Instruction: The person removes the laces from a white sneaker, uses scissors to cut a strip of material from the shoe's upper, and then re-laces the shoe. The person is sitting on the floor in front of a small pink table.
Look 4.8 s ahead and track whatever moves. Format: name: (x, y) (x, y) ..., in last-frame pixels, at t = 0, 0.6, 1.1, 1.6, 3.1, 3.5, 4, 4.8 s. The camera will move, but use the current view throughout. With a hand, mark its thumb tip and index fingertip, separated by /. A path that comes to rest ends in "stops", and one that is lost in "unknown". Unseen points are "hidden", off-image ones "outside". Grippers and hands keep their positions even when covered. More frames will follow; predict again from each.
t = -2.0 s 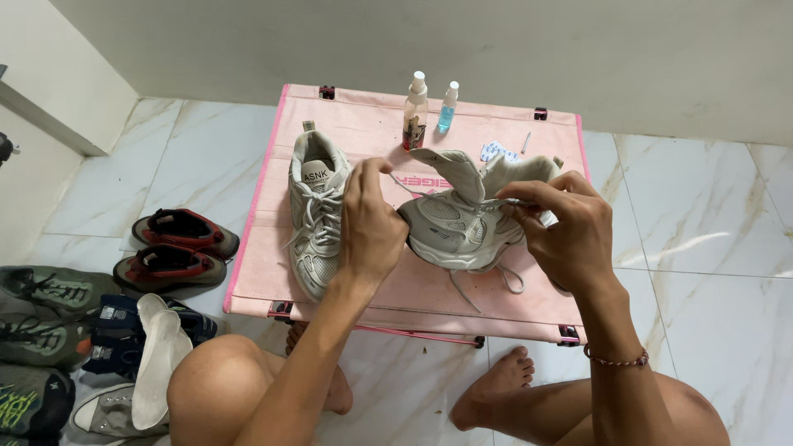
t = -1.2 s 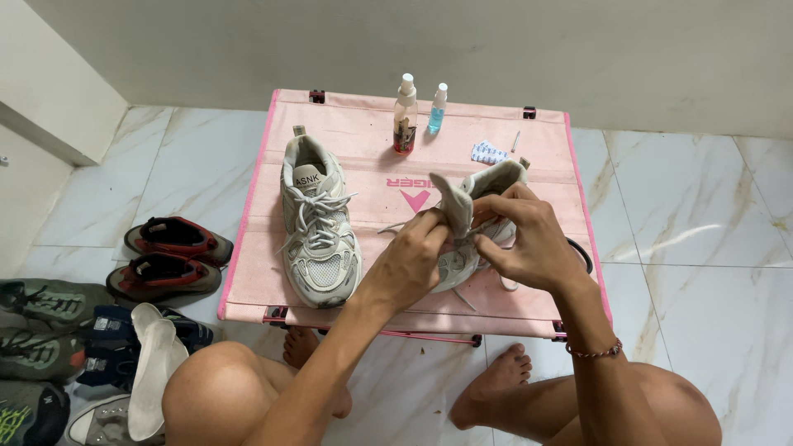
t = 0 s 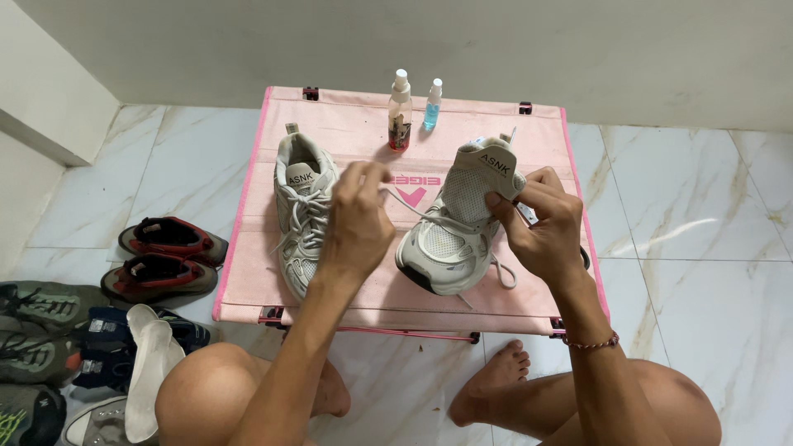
white mesh sneaker: (461, 223) (444, 228) (443, 227) (445, 229) (446, 229) (446, 230) (446, 231) (455, 229)
white shoelace: (428, 217) (487, 253) (477, 247) (557, 192) (519, 254) (501, 276) (499, 284) (475, 262)
left hand: (387, 188)/(388, 189) (438, 248)/(427, 252) (430, 238)/(432, 239) (420, 245)/(417, 245) (442, 265)/(431, 266) (447, 264)/(434, 266) (442, 269)/(427, 281) (451, 258)/(453, 259)
right hand: (489, 196)/(499, 214) (465, 228)/(464, 213) (480, 257)/(481, 245) (615, 179)/(608, 179) (534, 208)/(528, 220) (468, 247)/(473, 234) (464, 234)/(470, 239) (454, 229)/(453, 229)

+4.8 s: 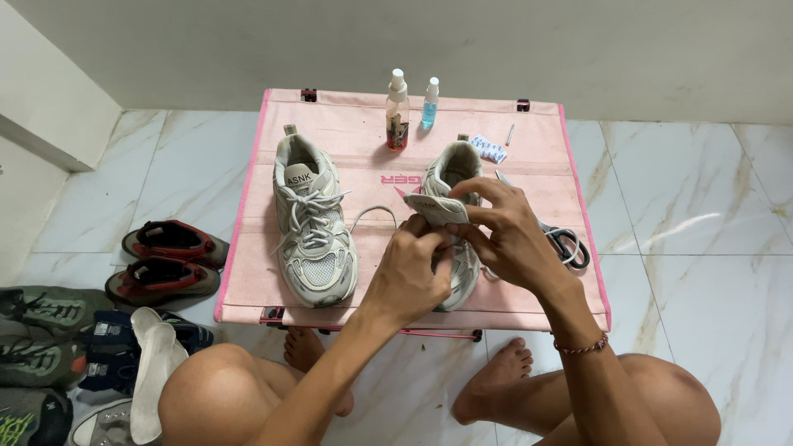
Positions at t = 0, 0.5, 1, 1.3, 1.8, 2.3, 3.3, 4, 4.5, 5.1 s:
white mesh sneaker: (451, 225) (456, 231) (458, 224) (449, 207) (442, 204) stops
white shoelace: (471, 258) (457, 259) (459, 248) (444, 232) (438, 230) (474, 252) (483, 241) (478, 236) (487, 259) (445, 238)
left hand: (447, 254)/(449, 256) (434, 263)/(430, 254) (448, 252)/(438, 249) (441, 232)/(431, 221) (426, 231)/(422, 226) (450, 238)/(439, 228) (429, 232)/(434, 223) (425, 238)/(448, 196) (448, 241)/(443, 238) (440, 251)/(436, 253)
right hand: (449, 225)/(448, 226) (475, 236)/(473, 227) (478, 219)/(470, 202) (471, 209)/(469, 197) (454, 210)/(454, 205) (444, 202)/(444, 190) (471, 198)/(472, 184) (470, 207)/(473, 209) (460, 184)/(463, 176) (452, 192)/(460, 181)

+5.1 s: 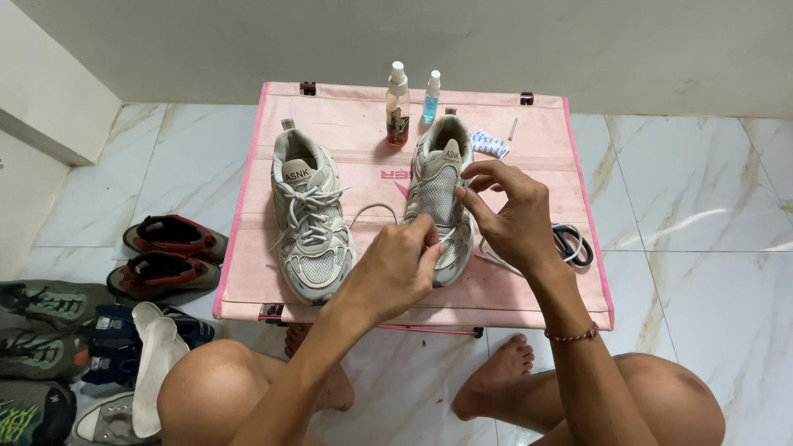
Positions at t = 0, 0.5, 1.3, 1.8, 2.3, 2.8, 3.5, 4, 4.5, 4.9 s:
white shoelace: (446, 235) (433, 229) (437, 239) (455, 243) (446, 239) (428, 219) (426, 215) (420, 273) (455, 226) (459, 225)
left hand: (442, 248)/(437, 250) (407, 231)/(416, 221) (433, 280)/(423, 283) (451, 259)/(437, 254) (461, 273)/(453, 278) (429, 213)/(430, 206) (384, 175)/(367, 159) (406, 184)/(392, 159) (385, 188)/(347, 133) (375, 195)/(385, 166)
right hand: (454, 189)/(462, 177) (472, 188)/(468, 182) (455, 196)/(463, 184) (461, 181)/(466, 191) (471, 179)/(475, 169) (445, 248)/(422, 224) (472, 232)/(471, 248) (442, 322)/(416, 328) (462, 247)/(470, 221) (494, 216)/(493, 212)

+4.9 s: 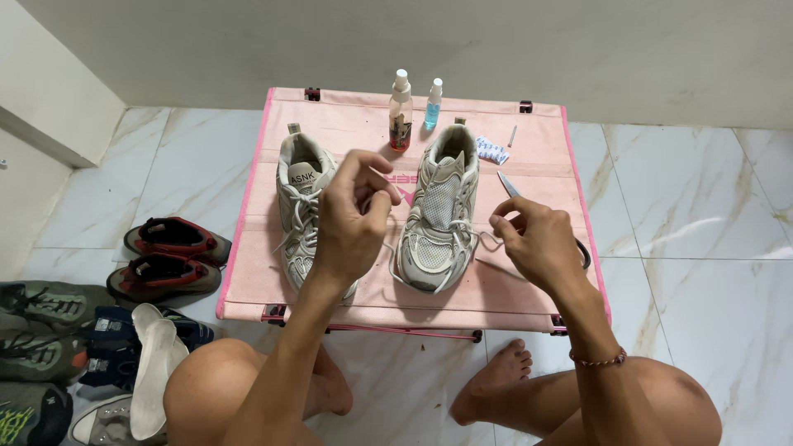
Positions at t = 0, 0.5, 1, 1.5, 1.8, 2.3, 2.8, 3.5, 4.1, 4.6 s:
white shoelace: (461, 228) (446, 236) (452, 245) (442, 245) (438, 249) (443, 248) (440, 248) (446, 245) (452, 237) (458, 245)
left hand: (380, 198)/(390, 169) (446, 232)/(423, 222) (445, 240)/(431, 190) (438, 217)/(429, 187) (444, 215)/(428, 193) (426, 220)/(426, 190) (424, 223)/(427, 188) (436, 214)/(436, 179) (437, 205)/(425, 153) (394, 166)/(373, 143)
right hand: (494, 220)/(494, 216) (454, 219)/(470, 196) (447, 227)/(462, 177) (452, 223)/(469, 183) (440, 234)/(460, 180) (444, 231)/(461, 184) (437, 230)/(463, 185) (436, 229)/(473, 191) (460, 239)/(474, 255) (451, 275)/(457, 286)

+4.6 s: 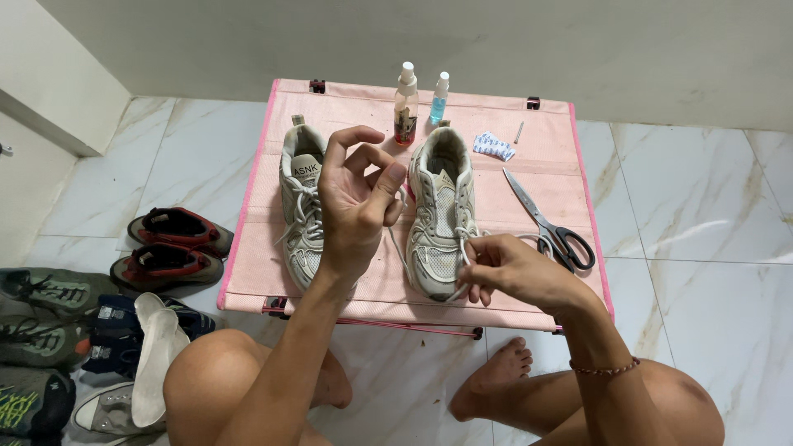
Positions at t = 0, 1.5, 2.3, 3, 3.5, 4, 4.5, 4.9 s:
white shoelace: (463, 242) (473, 250) (453, 249) (450, 254) (450, 252) (442, 253) (447, 260) (450, 253)
left hand: (401, 159)/(380, 136) (416, 217)/(437, 182) (433, 211)/(436, 174) (436, 195)/(426, 192) (414, 222)/(411, 217) (412, 231)/(422, 228) (419, 226)/(438, 222) (424, 226)/(446, 220)
right hand: (456, 272)/(461, 283) (510, 190)/(487, 208) (442, 247)/(443, 252) (436, 256)/(437, 253) (440, 260)/(435, 256) (436, 258)/(432, 253) (430, 260)/(430, 257) (433, 252)/(431, 247)

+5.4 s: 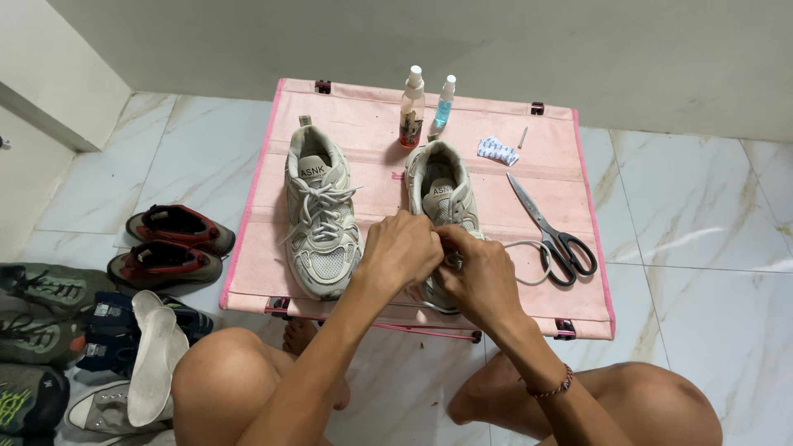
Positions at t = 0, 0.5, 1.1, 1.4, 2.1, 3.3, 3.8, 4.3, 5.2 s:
left hand: (428, 239)/(424, 246) (434, 248)/(425, 253) (434, 247)/(429, 254) (438, 245)/(441, 251) (439, 239)/(437, 239) (436, 230)/(447, 220) (429, 242)/(446, 243) (428, 210)/(437, 212) (433, 220)/(442, 221)
right hand: (440, 265)/(430, 235) (438, 259)/(437, 240) (434, 261)/(436, 239) (444, 265)/(441, 240) (449, 263)/(449, 238) (462, 250)/(452, 223) (472, 239)/(466, 220) (459, 248)/(452, 235) (468, 245)/(462, 209)

